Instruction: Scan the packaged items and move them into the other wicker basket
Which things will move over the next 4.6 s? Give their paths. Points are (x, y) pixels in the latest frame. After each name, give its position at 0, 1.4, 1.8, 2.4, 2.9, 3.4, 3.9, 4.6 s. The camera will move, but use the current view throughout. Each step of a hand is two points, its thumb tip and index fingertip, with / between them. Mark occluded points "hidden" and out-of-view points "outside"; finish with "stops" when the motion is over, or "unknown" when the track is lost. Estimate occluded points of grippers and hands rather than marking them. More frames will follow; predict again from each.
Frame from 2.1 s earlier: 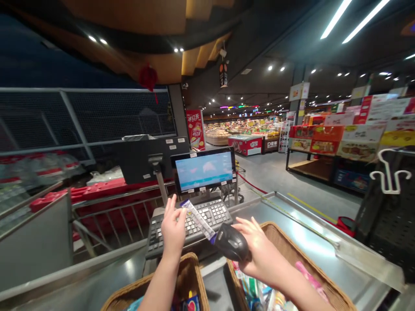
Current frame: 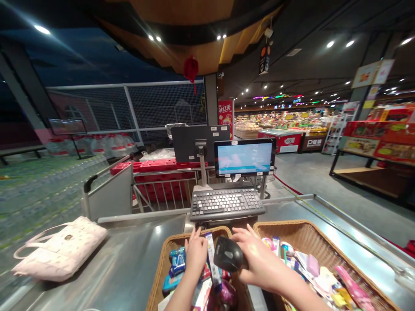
black handheld barcode scanner: (229, 253) (359, 242) (360, 239) (338, 228) (296, 211) (255, 209) (244, 217) (227, 237)
long white and purple candy pack: (213, 261) hidden hidden hidden hidden (232, 265) stops
small light pink pack: (313, 265) hidden hidden (319, 217) (273, 197) (238, 202) (221, 207) (202, 234)
right hand: (244, 273)/(228, 252) (377, 266)/(352, 237) (380, 263)/(354, 232) (347, 247)/(331, 221) (305, 228)/(292, 210) (268, 226)/(253, 211) (255, 235)/(240, 219) (237, 255)/(225, 241)

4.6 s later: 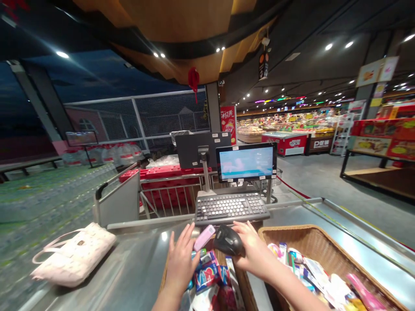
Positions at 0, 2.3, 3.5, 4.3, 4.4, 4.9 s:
black handheld barcode scanner: (229, 241) (350, 232) (268, 210) (252, 223) (251, 225) (242, 236)
small yellow and white packet: hidden hidden (243, 203) (228, 211) (225, 213) (220, 233)
right hand: (239, 258)/(227, 245) (359, 251)/(346, 224) (281, 228)/(265, 210) (266, 242)/(251, 227) (264, 244)/(248, 228) (255, 255)/(240, 238)

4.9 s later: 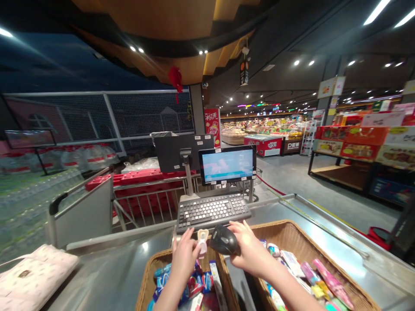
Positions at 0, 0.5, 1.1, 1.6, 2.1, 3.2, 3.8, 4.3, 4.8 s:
black handheld barcode scanner: (224, 241) (214, 263) (249, 252) (314, 235) (320, 231) (219, 250) (216, 259) (220, 263) (214, 273)
small yellow and white packet: (203, 239) (198, 271) hidden hidden hidden hidden hidden hidden hidden
long white and purple candy pack: hidden hidden hidden (304, 262) hidden (206, 234) (199, 240) (198, 249) (187, 290)
left hand: (198, 245)/(200, 252) (191, 280)/(194, 284) (226, 263)/(229, 255) (294, 258)/(297, 250) unknown
right hand: (237, 259)/(222, 243) (228, 281)/(215, 264) (264, 273)/(248, 254) (325, 254)/(309, 228) (338, 251)/(317, 227) (229, 275)/(217, 252) (227, 283)/(212, 258) (232, 286)/(217, 261) (228, 298)/(212, 271)

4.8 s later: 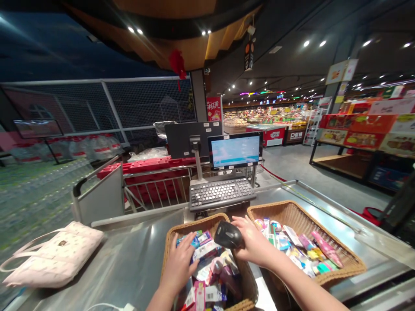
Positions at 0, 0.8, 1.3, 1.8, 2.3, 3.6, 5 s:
black handheld barcode scanner: (229, 235) (290, 219) (346, 211) (347, 209) (338, 209) (252, 211) (222, 240)
long white and purple candy pack: (206, 250) hidden hidden hidden hidden (212, 262) (212, 262)
pink bottle-shaped candy package: (326, 248) (326, 248) (324, 245) (312, 245) (308, 235) (227, 202) (201, 258)
left hand: (193, 258)/(195, 256) (262, 229)/(269, 216) (313, 230)/(321, 222) (316, 243)/(313, 239) (307, 233)/(307, 227) (222, 204)/(222, 205) (196, 266)/(194, 264)
right hand: (242, 251)/(227, 234) (303, 237)/(288, 213) (355, 227)/(343, 206) (359, 225)/(343, 207) (345, 223)/(332, 205) (267, 225)/(249, 210) (234, 254)/(220, 239)

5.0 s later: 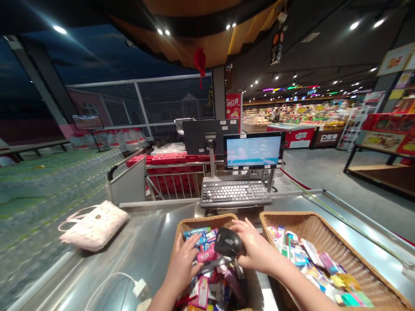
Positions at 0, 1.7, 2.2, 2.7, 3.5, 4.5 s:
black handheld barcode scanner: (229, 242) (358, 243) (355, 243) (348, 238) (297, 207) (268, 219)
small white rounded package: hidden hidden hidden (311, 255) (271, 194) (237, 202)
right hand: (240, 259)/(227, 241) (372, 265)/(350, 234) (373, 266)/(349, 233) (365, 261)/(342, 230) (312, 226)/(294, 208) (285, 237)/(264, 217)

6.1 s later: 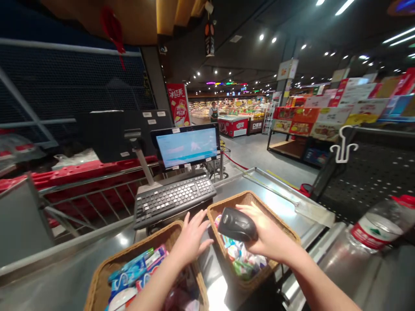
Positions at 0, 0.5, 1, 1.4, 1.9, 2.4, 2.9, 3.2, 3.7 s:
black handheld barcode scanner: (237, 225) (272, 207) (275, 204) (276, 203) (254, 201) (222, 209) (206, 222) (204, 228) (196, 236)
teal and green candy tube: hidden hidden (266, 237) (263, 229) (224, 207) (193, 204) (176, 210) (176, 211) (168, 227)
right hand: (249, 242)/(231, 217) (276, 222)/(266, 201) (282, 218)/(270, 198) (281, 217)/(271, 197) (264, 215)/(251, 198) (235, 225)/(219, 211) (221, 238)/(201, 218) (218, 243)/(201, 226) (212, 252)/(194, 241)

